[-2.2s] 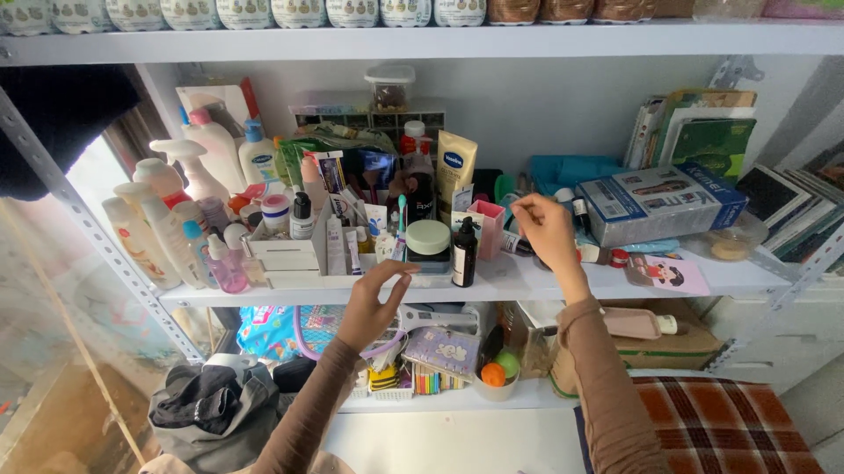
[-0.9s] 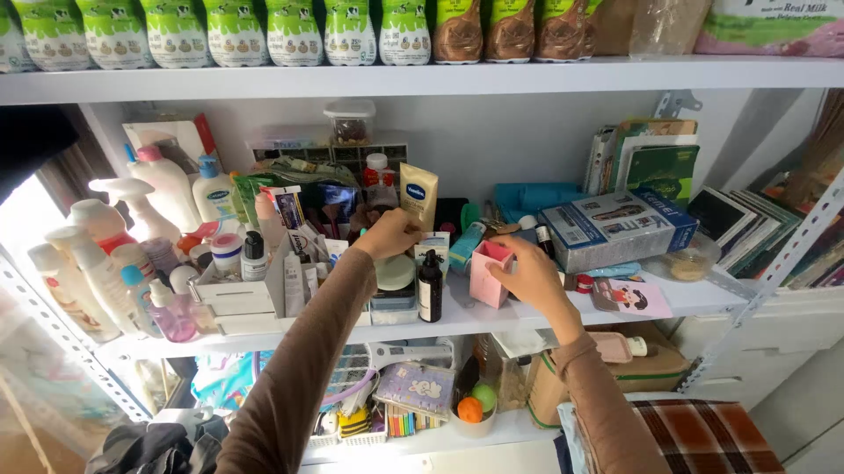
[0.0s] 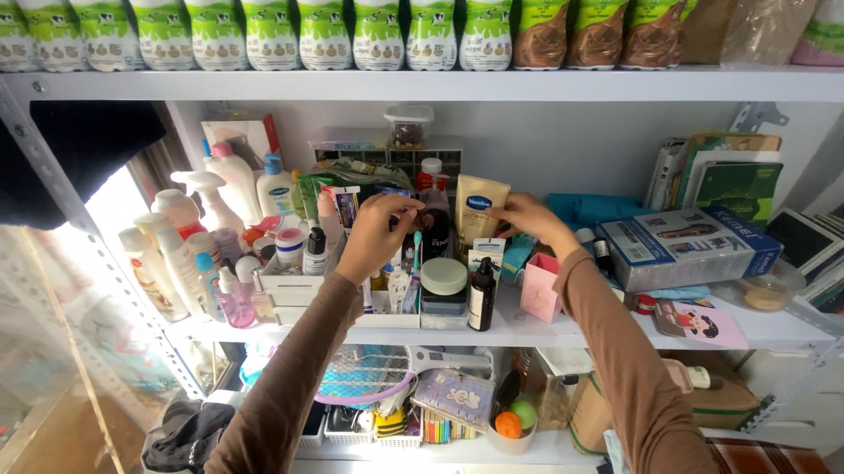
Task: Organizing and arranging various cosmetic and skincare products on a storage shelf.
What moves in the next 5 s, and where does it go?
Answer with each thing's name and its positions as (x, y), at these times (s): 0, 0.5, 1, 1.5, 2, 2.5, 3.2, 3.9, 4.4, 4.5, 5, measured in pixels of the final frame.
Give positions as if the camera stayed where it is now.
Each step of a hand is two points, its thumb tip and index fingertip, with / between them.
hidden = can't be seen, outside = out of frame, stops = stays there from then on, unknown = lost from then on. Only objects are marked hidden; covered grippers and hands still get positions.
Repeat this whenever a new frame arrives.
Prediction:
pink rectangular holder: (542, 287) (542, 287) (552, 289) (531, 307) (517, 293) (527, 294) stops
left hand: (414, 211)/(419, 207) (417, 228)/(424, 221) (466, 321)/(479, 308) (483, 360)/(487, 339) (487, 369)/(492, 341) (464, 397)/(470, 367) (528, 393)/(517, 357) (534, 300)/(530, 277) (541, 302)/(535, 280) stops
right hand: (486, 210)/(484, 208) (495, 213)/(487, 212) (549, 289)/(555, 256) (530, 298)/(540, 274) (501, 329)/(527, 262) (593, 366)/(648, 292) (619, 283)/(619, 254) (554, 216)/(561, 220) (590, 206)/(586, 215) (581, 212)/(576, 220) (532, 261)/(523, 254)

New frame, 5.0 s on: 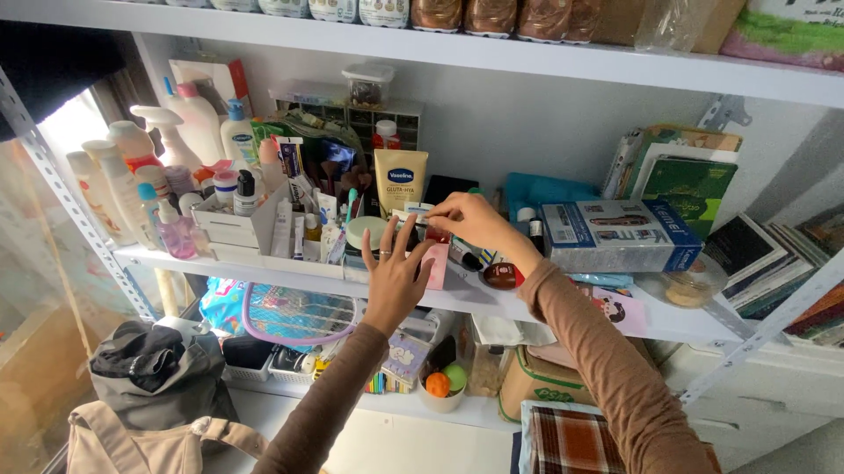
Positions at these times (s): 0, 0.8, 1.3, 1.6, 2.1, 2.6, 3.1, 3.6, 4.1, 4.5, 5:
beige makeup puff: hidden hidden hidden (375, 197) (463, 328) outside outside outside outside outside outside
round pale green compact: (365, 233) (365, 233) (365, 233) (374, 233) (391, 330) outside outside outside outside outside outside
left hand: (429, 262)/(429, 243) (421, 265)/(427, 241) (365, 252)/(339, 222) (388, 244)/(358, 211) (402, 352)/(366, 307) outside outside outside outside outside outside
right hand: (430, 222)/(426, 216) (472, 230)/(473, 219) (402, 191)/(400, 181) (385, 193)/(384, 192) (476, 335)/(471, 321) outside outside outside outside outside outside

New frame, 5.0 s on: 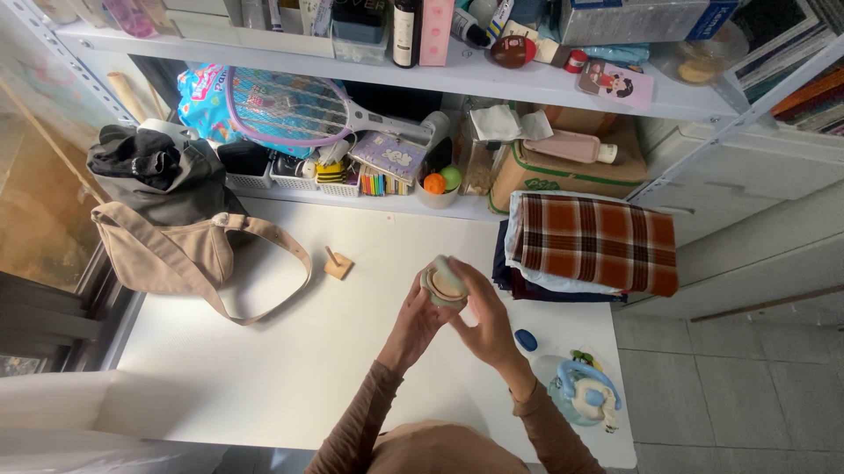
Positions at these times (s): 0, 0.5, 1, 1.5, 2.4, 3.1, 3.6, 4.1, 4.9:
pink rectangular holder: (435, 30) (435, 30) (435, 30) (435, 30) (435, 30) (435, 30) (435, 30) (435, 30) outside
round pale green compact: (444, 283) (415, 271) (353, 50) outside stops
pink phone case: (563, 146) (563, 146) (563, 146) (563, 146) (570, 141) (517, 212) (405, 231) (398, 294) (416, 238)
white Moell tube: (605, 153) (605, 153) (605, 153) (605, 153) (605, 153) (605, 153) (558, 155) (560, 177) outside
left hand: (423, 286)/(440, 260) (405, 271)/(421, 261) (368, 75)/(336, 12) (347, 9)/outside (484, 203)/(488, 171) (501, 201)/(499, 205) (386, 207)/(414, 214) (388, 281)/(389, 278) (449, 20)/outside
right hand: (445, 301)/(466, 253) (424, 286)/(411, 254) (373, 83)/(350, 38) (373, 33)/outside (588, 163)/(582, 139) (536, 231)/(530, 212) (575, 169)/(574, 146) (561, 189)/(573, 186) outside

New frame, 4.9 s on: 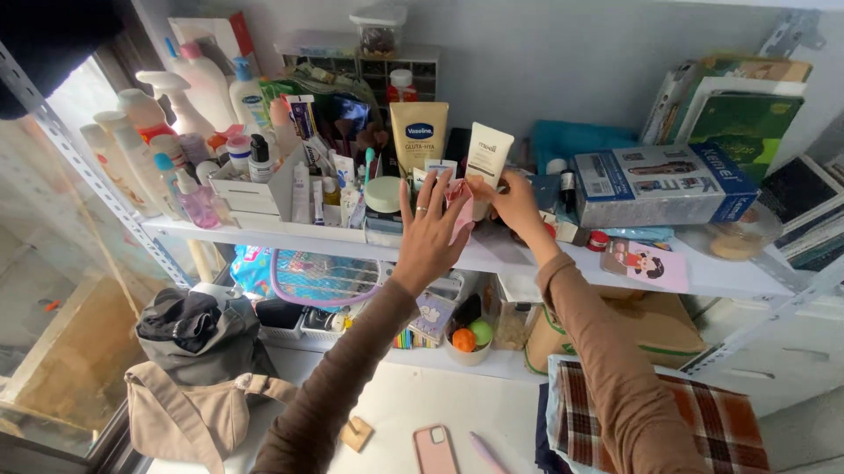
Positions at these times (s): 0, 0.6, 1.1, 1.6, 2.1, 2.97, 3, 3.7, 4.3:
white Moell tube: (487, 161) (449, 150) (458, 148) stops
small dropper bottle with black cap: (486, 221) (486, 221) (479, 208) (472, 237) stops
small white tube with blue and yellow stripes: (516, 208) (516, 208) (516, 208) (516, 208) (515, 209) (493, 221) stops
orange tube: hidden hidden hidden hidden hidden hidden hidden (490, 195) (414, 187)
left hand: (469, 227)/(467, 190) (432, 209)/(439, 195) (444, 210)/(444, 200) (445, 267)/(452, 236) (456, 296)/(475, 263) (460, 292)/(474, 260) (460, 292)/(474, 260) (526, 252)/(487, 195) (461, 216)/(418, 180)
right hand: (474, 182)/(478, 179) (459, 189)/(456, 164) (477, 216)/(494, 194) (468, 261)/(482, 244) (521, 214)/(515, 204) (519, 160)/(530, 142) (525, 155)/(538, 137) (507, 280)/(506, 241) (445, 169)/(443, 156)

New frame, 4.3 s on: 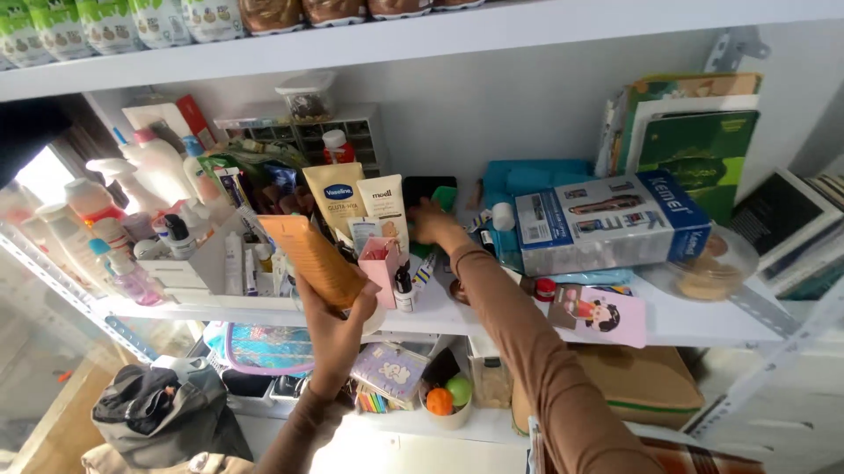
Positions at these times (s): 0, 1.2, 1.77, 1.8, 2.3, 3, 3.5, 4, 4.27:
white Moell tube: (384, 207) (378, 220) (384, 227) (384, 227) (384, 227) hidden hidden hidden hidden
orange tube: (316, 263) (329, 292) (303, 287) (306, 290) (327, 308) (133, 421) (112, 432) (202, 367) (224, 354)
green silicone brush: (443, 199) (464, 227) (464, 227) (464, 227) (464, 227) hidden hidden hidden hidden
pink lip gloss with white cap: hidden hidden hidden hidden (613, 298) (283, 302) (239, 278) stops
left hand: (371, 288)/(324, 254) (373, 322)/(339, 287) (351, 314)/(316, 282) (352, 316)/(316, 282) (375, 340)/(341, 302) (208, 422)/(144, 400) (180, 444)/(114, 421) (257, 389)/(215, 361) (281, 373)/(237, 341)
right hand: (401, 221)/(400, 207) (405, 239)/(393, 226) (417, 247)/(419, 236) (423, 242)/(424, 232) (632, 312)/(637, 297) (295, 291)/(296, 275) (252, 264)/(245, 253) (395, 172)/(397, 178) (397, 239)/(410, 238)

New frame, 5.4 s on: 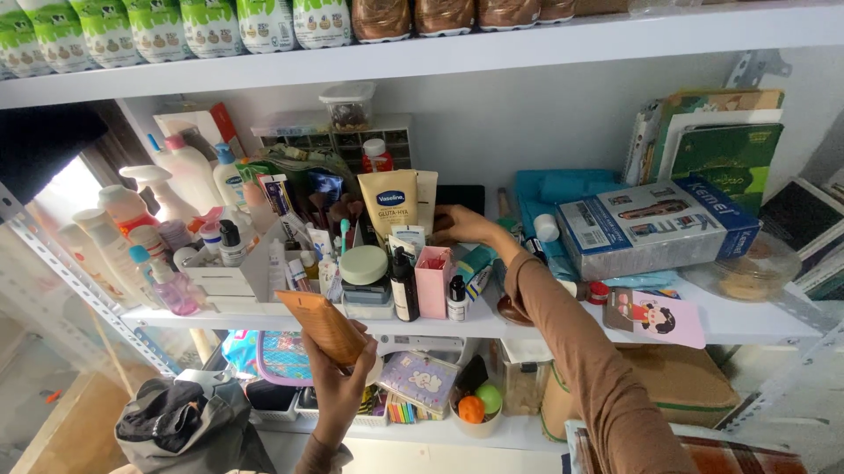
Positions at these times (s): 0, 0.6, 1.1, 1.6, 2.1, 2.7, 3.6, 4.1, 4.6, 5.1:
orange tube: (324, 328) (326, 323) (317, 318) (204, 365) (120, 419) (140, 403) (222, 372) (178, 398) (166, 401) (181, 392)
beige concealer tube: (504, 203) (498, 198) (454, 203) (360, 214) (323, 267) (300, 279) stops
small dark bottle with white cap: (533, 249) (533, 249) (533, 249) (533, 249) (533, 249) (533, 249) (488, 201) (301, 257) (310, 266) (301, 288)
left hand: (373, 346)/(335, 319) (373, 340)/(338, 316) (362, 338)/(327, 314) (271, 377)/(219, 353) (202, 423)/(131, 404) (218, 413)/(154, 390) (283, 390)/(227, 359) (243, 413)/(186, 390) (234, 414)/(177, 392) (246, 406)/(191, 380)
right hand: (430, 240)/(423, 214) (502, 213)/(496, 206) (496, 184)/(497, 174) (376, 200)/(373, 189) (320, 250)/(312, 243) (299, 275)/(291, 239) (481, 208)/(485, 186) (309, 265)/(318, 249) (314, 274)/(323, 259) (320, 246)/(334, 225)

